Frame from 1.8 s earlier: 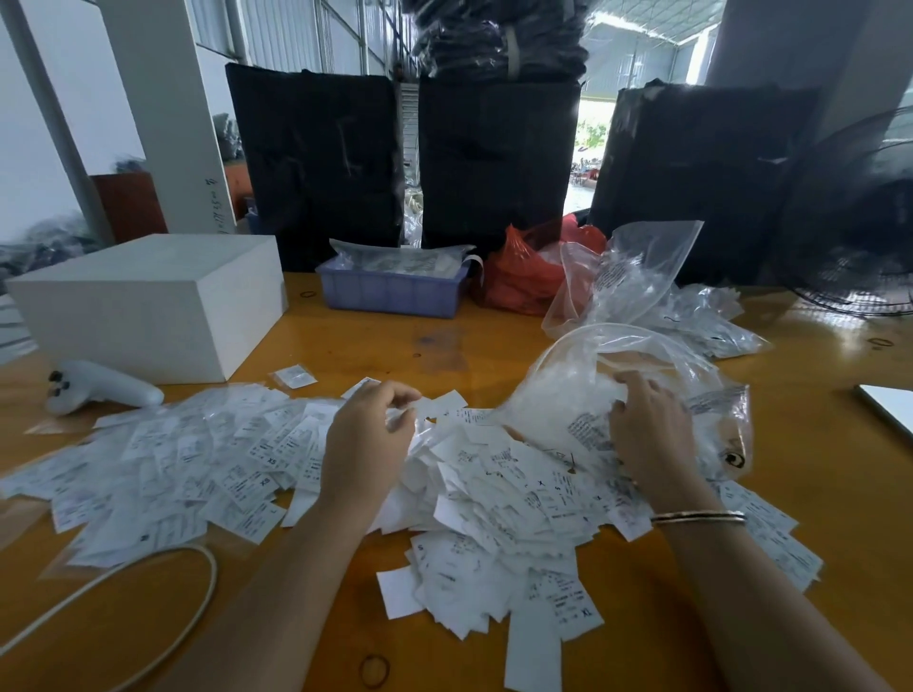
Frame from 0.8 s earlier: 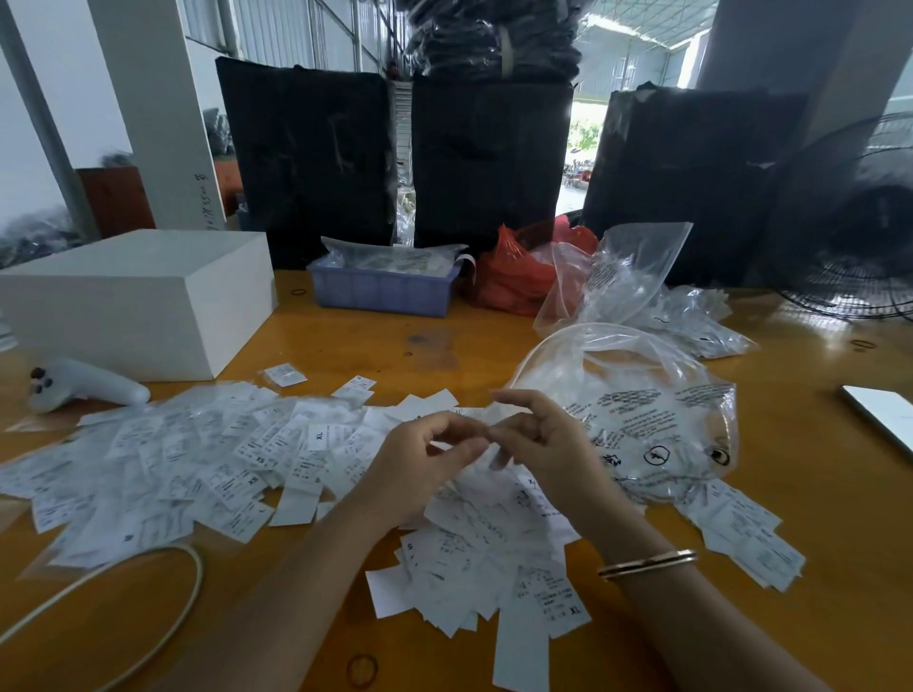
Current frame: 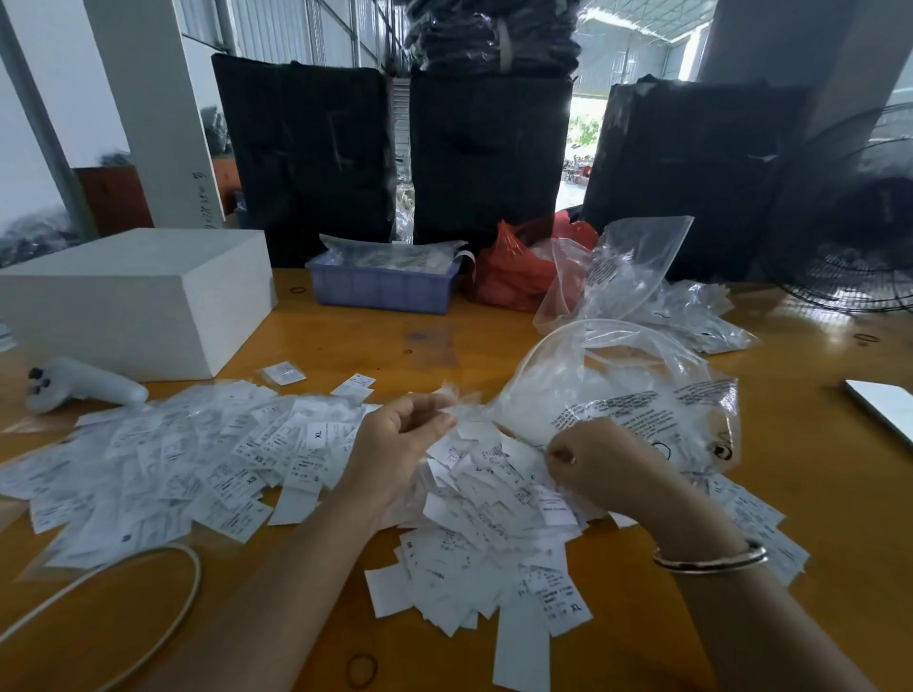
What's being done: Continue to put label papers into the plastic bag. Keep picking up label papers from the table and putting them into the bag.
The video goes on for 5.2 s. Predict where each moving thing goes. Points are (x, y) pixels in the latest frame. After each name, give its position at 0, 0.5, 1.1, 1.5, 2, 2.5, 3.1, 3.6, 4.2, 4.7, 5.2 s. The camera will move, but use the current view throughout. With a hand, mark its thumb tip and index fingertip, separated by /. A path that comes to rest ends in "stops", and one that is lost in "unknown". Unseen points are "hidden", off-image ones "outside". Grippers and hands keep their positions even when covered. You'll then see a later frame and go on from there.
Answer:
small clear plastic bag: (454, 404) (457, 404) (471, 421) (470, 434) (469, 445) (429, 424) (384, 442) (347, 456) (347, 456) hidden hidden
white printed label paper: (549, 459) (509, 397) (514, 386) (491, 411) (474, 437) (429, 424) (384, 442) (347, 456) (347, 456) hidden hidden
small clear plastic bag: hidden hidden hidden hidden hidden hidden hidden hidden (534, 393) (475, 425) (450, 420)
left hand: (453, 413)/(451, 397) (458, 411)/(458, 394) (474, 424)/(482, 409) (475, 420)/(481, 425) (473, 422)/(480, 421) (429, 391)/(429, 391) (383, 408)/(383, 391) (466, 442)/(477, 433) (477, 430)/(484, 412) (452, 413)/(460, 416) (423, 411)/(434, 401)
right hand: (548, 449)/(563, 480) (516, 406)/(514, 406) (510, 416)/(502, 414) (495, 442)/(480, 443) (495, 422)/(494, 411) (523, 399)/(505, 388) (615, 418)/(599, 390) (608, 411)/(602, 375) (555, 395)/(543, 370) (506, 445)/(512, 437) (544, 422)/(540, 438)

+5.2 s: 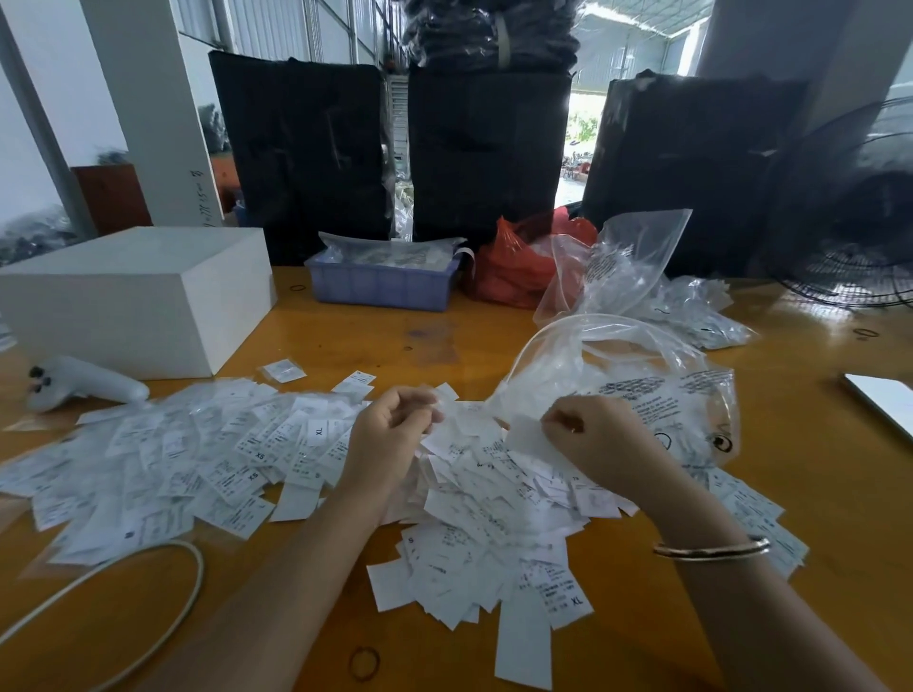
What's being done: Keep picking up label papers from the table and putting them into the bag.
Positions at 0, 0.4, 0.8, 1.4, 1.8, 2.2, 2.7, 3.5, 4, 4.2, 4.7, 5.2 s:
small clear plastic bag: (451, 417) (461, 421) (462, 419) (468, 420) (475, 425) (475, 418) (472, 423) (471, 425) (483, 435) (473, 431) (452, 426) (374, 444)
white printed label paper: (531, 438) (511, 413) (513, 394) (498, 411) (495, 417) (522, 392) (501, 411) (491, 421) (494, 434) (483, 423) (452, 426) (374, 447)
left hand: (424, 408)/(434, 398) (447, 405)/(449, 405) (457, 420)/(444, 403) (479, 422)/(464, 410) (477, 429)/(478, 424) (473, 416)/(472, 412) (484, 427)/(478, 424) (483, 423)/(478, 422) (488, 428)/(491, 423) (479, 420)/(477, 418) (457, 406)/(456, 402) (369, 398)/(364, 394)
right hand: (544, 418)/(540, 434) (520, 411)/(508, 410) (509, 407)/(514, 390) (503, 407)/(496, 399) (502, 423)/(481, 419) (532, 383)/(527, 376) (511, 400)/(504, 399) (511, 417)/(498, 413) (503, 430)/(484, 418) (502, 404)/(510, 346) (522, 415)/(493, 373) (617, 416)/(608, 386)

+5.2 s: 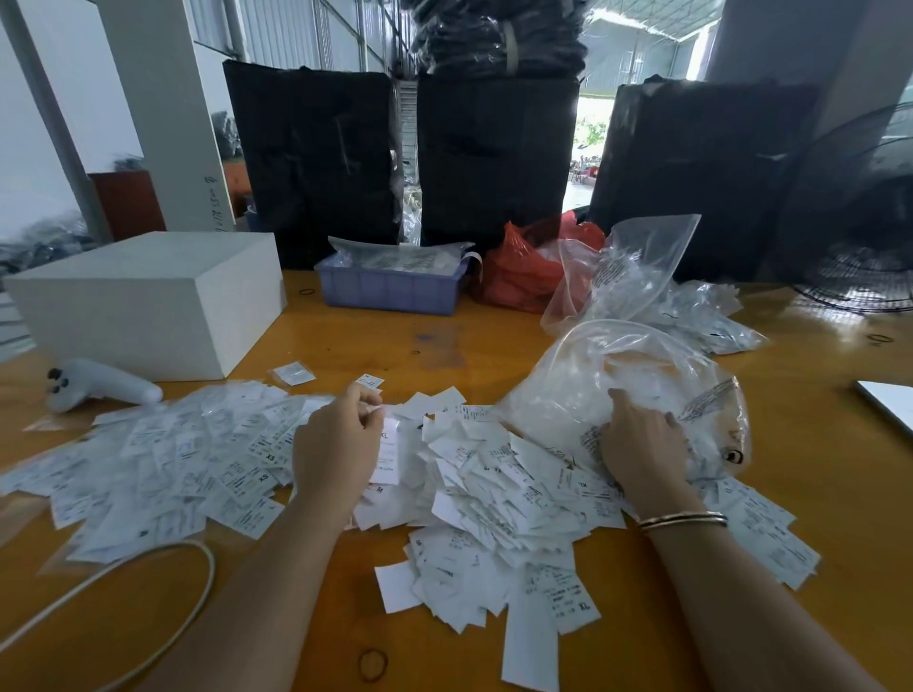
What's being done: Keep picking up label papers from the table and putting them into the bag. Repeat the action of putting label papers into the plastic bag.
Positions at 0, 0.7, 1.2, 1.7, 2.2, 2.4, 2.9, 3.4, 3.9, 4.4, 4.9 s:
small clear plastic bag: hidden (534, 391) (481, 407) (457, 407) (459, 419) (451, 410) (439, 409) (453, 413) (457, 424) (455, 419) (475, 429)
white printed label paper: hidden hidden hidden hidden hidden hidden (525, 401) (514, 399) (488, 425) (469, 418) (481, 426)
left hand: (378, 401)/(373, 397) (492, 435)/(492, 399) (468, 409)/(477, 415) (446, 403)/(455, 398) (469, 414)/(463, 414) (452, 411)/(454, 393) (450, 411)/(459, 403) (461, 417)/(460, 392) (459, 410)/(456, 390) (462, 406)/(452, 384) (469, 421)/(474, 406)
right hand: (625, 420)/(616, 390) (551, 390)/(538, 416) (497, 420)/(488, 436) (516, 436)/(527, 461) (505, 436)/(522, 462) (519, 424)/(524, 447) (527, 407)/(526, 397) (518, 403)/(522, 405) (491, 423)/(492, 422) (493, 424)/(482, 379) (503, 426)/(491, 386)

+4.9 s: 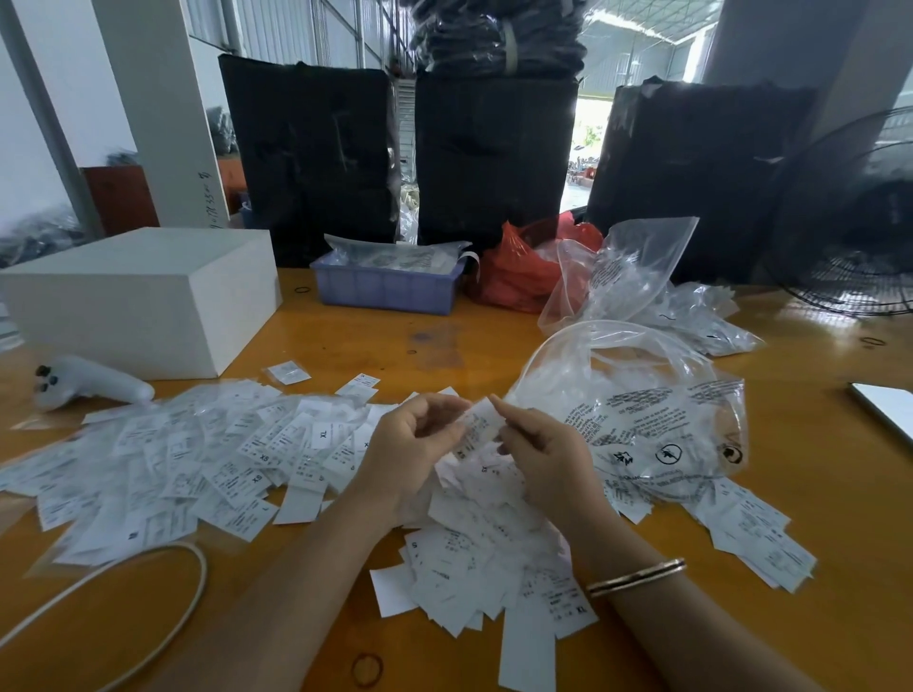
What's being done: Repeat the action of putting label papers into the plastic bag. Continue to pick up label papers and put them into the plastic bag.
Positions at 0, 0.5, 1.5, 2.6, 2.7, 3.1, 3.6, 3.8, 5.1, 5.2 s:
small clear plastic bag: (472, 429) (400, 422) hidden hidden hidden hidden hidden hidden hidden hidden
white printed label paper: (478, 427) (400, 422) hidden hidden hidden hidden hidden hidden hidden hidden
small clear plastic bag: hidden hidden (498, 418) (445, 408) (444, 410) (447, 416) (457, 422) (455, 423) (475, 429) (477, 429)
white printed label paper: hidden hidden hidden hidden hidden (513, 427) (512, 411) (499, 416) (509, 412) (516, 402)
left hand: (466, 422)/(471, 406) (398, 402)/(405, 380) (495, 422)/(491, 390) (437, 402)/(435, 395) (439, 403)/(440, 397) (441, 403)/(435, 396) (452, 415)/(441, 409) (452, 418)/(443, 406) (478, 437)/(478, 419) (477, 437)/(479, 420)
right hand: (501, 427)/(488, 387) (601, 390)/(591, 364) (510, 418)/(508, 394) (505, 454)/(508, 437) (497, 451)/(500, 435) (519, 421)/(516, 430) (529, 399)/(515, 411) (505, 413)/(511, 393) (506, 413)/(502, 393) (512, 406)/(514, 382)

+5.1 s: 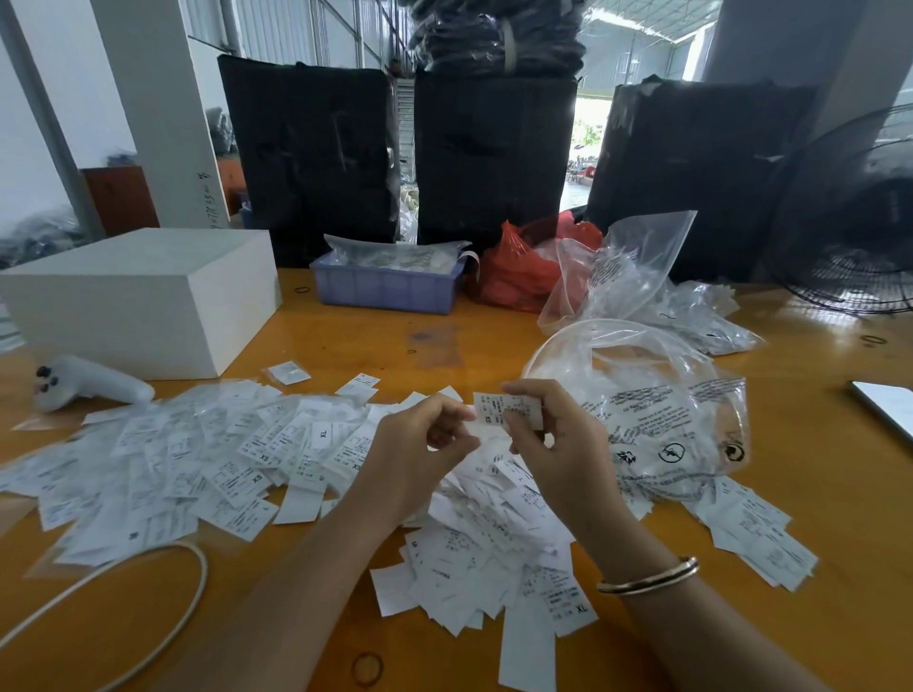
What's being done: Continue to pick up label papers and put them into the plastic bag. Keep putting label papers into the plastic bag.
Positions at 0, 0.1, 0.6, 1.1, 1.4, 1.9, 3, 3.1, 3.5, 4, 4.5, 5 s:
small clear plastic bag: (475, 428) (476, 428) (475, 427) (475, 428) (477, 424) (475, 429) (417, 414) (394, 414) hidden hidden hidden hidden
white printed label paper: (508, 411) (515, 401) (504, 422) (506, 424) (526, 397) (504, 421) (417, 414) (394, 414) hidden hidden hidden hidden
small clear plastic bag: hidden hidden hidden hidden hidden hidden hidden hidden hidden (479, 425) (440, 414) (443, 404)
left hand: (478, 436)/(477, 419) (476, 436)/(479, 420) (473, 430)/(477, 417) (467, 418)/(477, 412) (470, 419)/(472, 410) (474, 417)/(472, 408) (419, 390)/(421, 384) (395, 392)/(397, 380) (397, 409)/(397, 390) (496, 429)/(496, 425) (444, 412)/(443, 390) (444, 407)/(437, 392)
right hand: (505, 412)/(502, 392) (511, 405)/(513, 382) (502, 426)/(487, 405) (509, 423)/(500, 405) (530, 398)/(526, 379) (504, 420)/(499, 401) (589, 376)/(577, 356) (607, 396)/(601, 365) (619, 409)/(600, 385) (485, 418)/(478, 382) (464, 449)/(479, 411) (502, 415)/(507, 395)

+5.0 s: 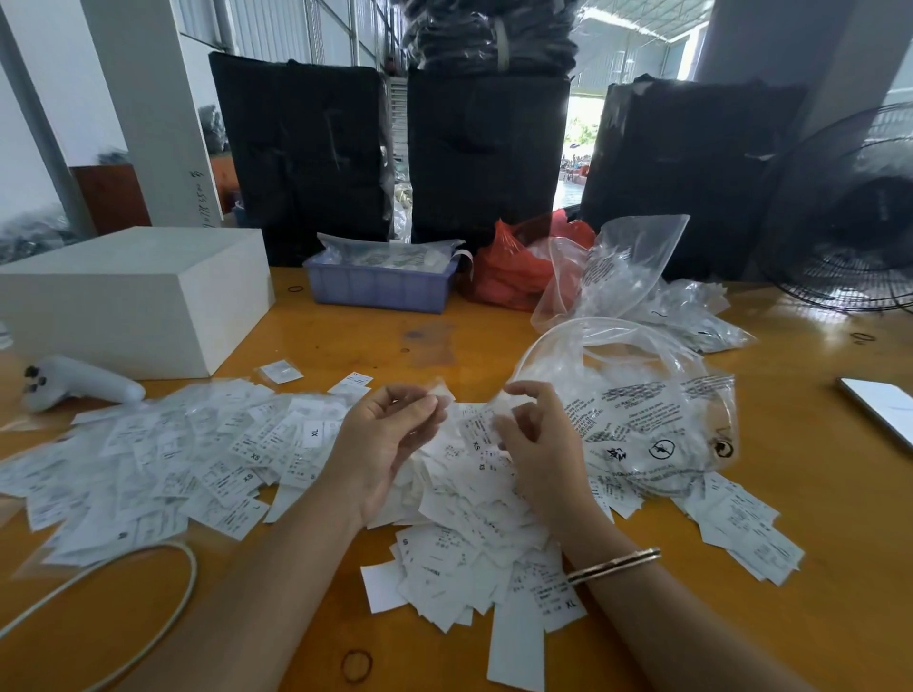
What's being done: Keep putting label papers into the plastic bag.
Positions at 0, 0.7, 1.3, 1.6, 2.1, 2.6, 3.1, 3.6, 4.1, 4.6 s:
small clear plastic bag: (434, 402) (438, 413) (444, 418) (447, 424) (438, 414) (444, 416) stops
white printed label paper: (508, 408) (509, 386) (476, 421) (477, 426) (505, 394) (495, 400) (493, 402) (490, 408) (485, 411) (477, 424)
left hand: (434, 405)/(428, 390) (450, 419)/(445, 390) (447, 412)/(440, 389) (453, 415)/(446, 394) (439, 398)/(446, 392) (445, 399)/(451, 396) stops
right hand: (493, 412)/(498, 392) (512, 397)/(517, 366) (477, 426)/(476, 394) (473, 428)/(467, 397) (511, 396)/(511, 370) (495, 399)/(504, 390) (495, 399)/(499, 392) (489, 404)/(494, 399) (485, 411)/(490, 400) (486, 415)/(476, 393)

